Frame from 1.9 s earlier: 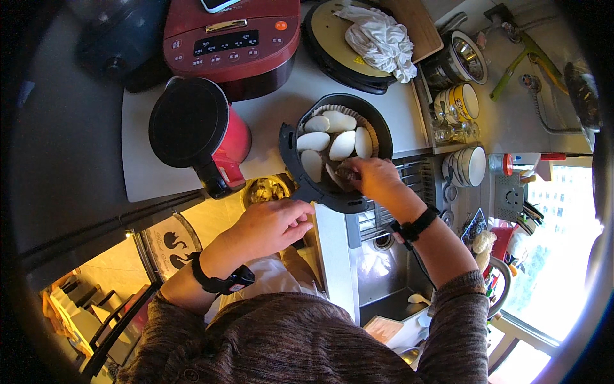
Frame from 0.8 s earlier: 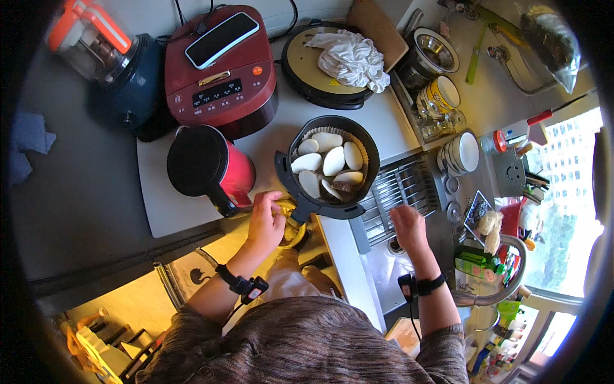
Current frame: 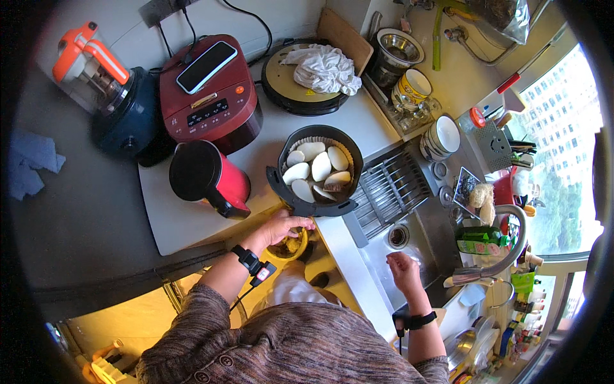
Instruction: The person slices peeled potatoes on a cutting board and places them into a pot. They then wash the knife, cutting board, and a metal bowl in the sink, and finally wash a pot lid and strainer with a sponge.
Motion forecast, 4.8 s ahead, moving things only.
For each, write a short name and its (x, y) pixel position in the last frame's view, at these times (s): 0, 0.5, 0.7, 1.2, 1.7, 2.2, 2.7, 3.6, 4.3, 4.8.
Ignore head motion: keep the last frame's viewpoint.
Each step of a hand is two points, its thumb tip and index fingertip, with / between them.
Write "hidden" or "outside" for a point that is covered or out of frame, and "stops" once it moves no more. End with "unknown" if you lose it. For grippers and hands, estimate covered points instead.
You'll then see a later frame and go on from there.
black air fryer basket: (319, 171) (326, 243) (294, 282) (189, 281) (152, 219) (150, 182) (152, 161) (151, 159) (151, 159) (150, 153)
left hand: (309, 221)/(311, 223) (314, 293)/(317, 285) (290, 326)/(295, 318) (214, 316)/(223, 316) (172, 249)/(182, 253) (165, 208)/(177, 204) (160, 174)/(172, 172) (164, 166)/(173, 166) (161, 161)/(170, 161) (156, 150)/(164, 152)
right hand: (389, 260)/(389, 257) (406, 272)/(406, 270) (405, 273)/(404, 271) (399, 263)/(398, 263) (398, 252)/(398, 252) (395, 253)/(395, 256) (387, 246)/(388, 249) (373, 244)/(373, 241) (377, 245)/(376, 247) (386, 260)/(385, 262)

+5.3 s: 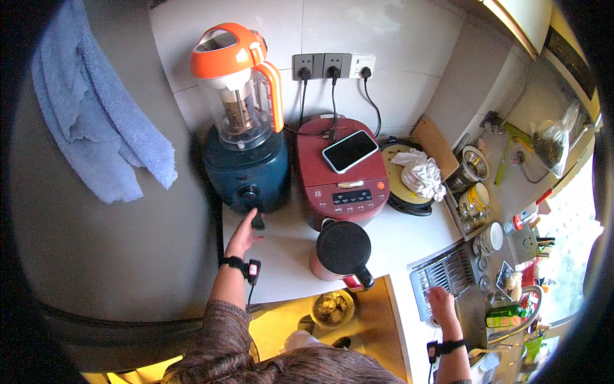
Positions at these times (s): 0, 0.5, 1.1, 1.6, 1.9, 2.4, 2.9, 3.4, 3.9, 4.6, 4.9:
left hand: (255, 211)/(260, 213) (278, 263)/(276, 266) (279, 269)/(277, 270) (281, 268)/(279, 268) (280, 264)/(278, 265) (245, 191)/(250, 202) (255, 189)/(245, 195) (255, 193)/(247, 193) (264, 227)/(258, 234) (382, 354)/(377, 349) (421, 348)/(418, 342)
right hand: (430, 294)/(430, 292) (404, 152)/(397, 134) (358, 94)/(349, 75) (354, 114)/(351, 104) (389, 181)/(383, 167) (448, 297)/(449, 287) (454, 326)/(457, 317) (449, 335)/(451, 327) (419, 377)/(423, 372) outside outside

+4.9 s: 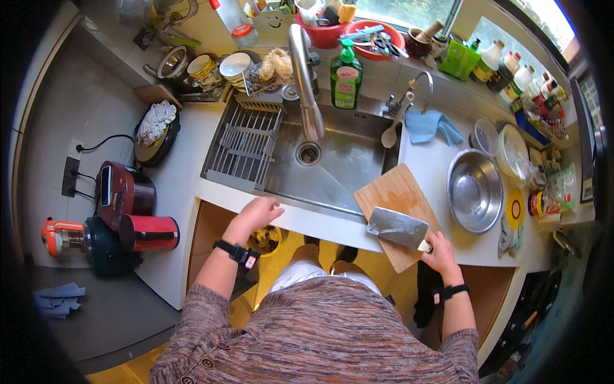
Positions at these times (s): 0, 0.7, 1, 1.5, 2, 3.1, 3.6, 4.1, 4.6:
steel cleaver: (400, 228) (304, 154) (304, 154) (300, 153) (304, 155) (295, 158) (309, 144) (307, 150) (316, 150)
left hand: (281, 210)/(275, 207) (304, 100)/(305, 95) (306, 95)/(307, 93) (305, 96)/(308, 97) (322, 138)/(322, 120) (340, 176)/(341, 162) (340, 168)/(333, 151) (341, 166)/(332, 149) (339, 157)/(327, 158)
right hand: (426, 253)/(428, 243) (346, 182)/(349, 174) (344, 180)/(348, 171) (340, 176)/(344, 169) (338, 174)/(342, 170) (341, 186)/(345, 179) (342, 169)/(341, 177) (343, 174)/(341, 181) (343, 174)/(342, 178)

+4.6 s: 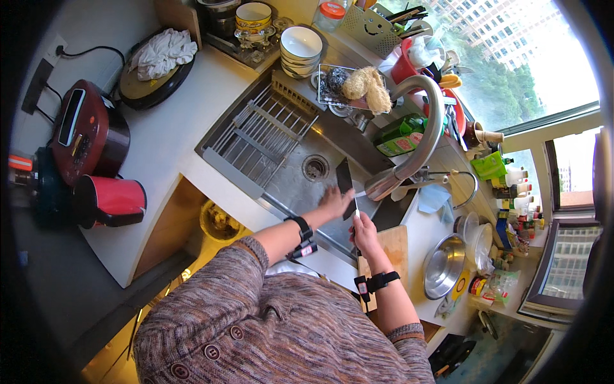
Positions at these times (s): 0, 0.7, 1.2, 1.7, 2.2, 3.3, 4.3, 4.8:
steel cleaver: (346, 187) (309, 140) (242, 106) (243, 123) (243, 123) (243, 123) hidden hidden
wooden cutting board: (390, 255) (390, 255) (378, 264) (377, 266) (361, 219) (353, 216) (318, 164) (281, 121)
left hand: (354, 194)/(336, 185) (295, 160)/(296, 149) (227, 124)/(227, 115) (272, 133)/(273, 117) (355, 254)/(369, 235) (335, 192)/(331, 174) (271, 141)/(273, 135) (251, 107)/(251, 104)
right hand: (355, 215)/(350, 217) (352, 213)/(350, 220) (399, 277)/(404, 276) (382, 300)/(378, 295) (365, 243)/(360, 237) (366, 237)/(361, 227) (384, 249)/(371, 245) (397, 268)/(387, 264)

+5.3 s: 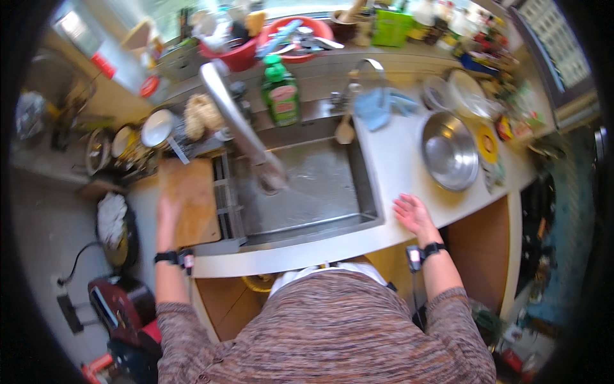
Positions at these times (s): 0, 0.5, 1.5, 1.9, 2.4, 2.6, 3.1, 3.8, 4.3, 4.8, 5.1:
large steel bowl: (449, 151) (449, 151) (373, 199) (300, 212) (280, 202) (269, 192) (274, 192) (279, 207) (304, 186) (250, 194) (200, 206)
left hand: (177, 200)/(170, 191) (225, 135)/(232, 137) (294, 204)/(301, 207) (255, 199)/(275, 211) (262, 228)/(259, 214) (273, 225)/(263, 215) (271, 227)/(267, 216) (252, 225)/(248, 214) (284, 192)/(281, 199) (210, 201)/(223, 206) (165, 236)/(176, 228)
right hand: (408, 194)/(400, 196) (414, 204)/(405, 205) (406, 226)/(401, 224) (345, 226)/(343, 234) (317, 208)/(319, 212) (307, 208)/(308, 213) (316, 198)/(318, 201) (325, 193)/(324, 184) (349, 156)/(345, 166) (341, 179)/(336, 181) (332, 187)/(327, 189)

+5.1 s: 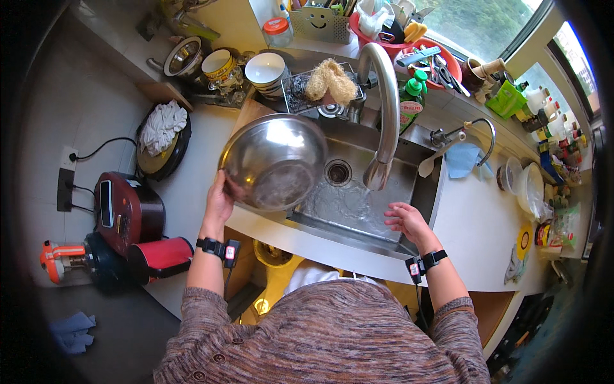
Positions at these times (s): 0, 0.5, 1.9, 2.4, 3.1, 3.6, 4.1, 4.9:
large steel bowl: (273, 162) (251, 151) stops
light blue dishcloth: (465, 160) (465, 160) (477, 169) (460, 171) (475, 232) (444, 218) (344, 244) (376, 238)
left hand: (220, 171)/(235, 169) (214, 158)/(222, 159) (304, 146)/(307, 148) (337, 205)/(336, 201) (345, 219)/(346, 211) (330, 216)/(331, 208) (332, 214)/(334, 204) (377, 226)/(384, 212)
right hand: (396, 208)/(390, 207) (397, 213)/(392, 216) (481, 180)/(482, 171) (456, 169)/(462, 161) (471, 241)/(480, 232) (441, 227)/(450, 216) (343, 249)/(336, 237) (383, 225)/(383, 211)

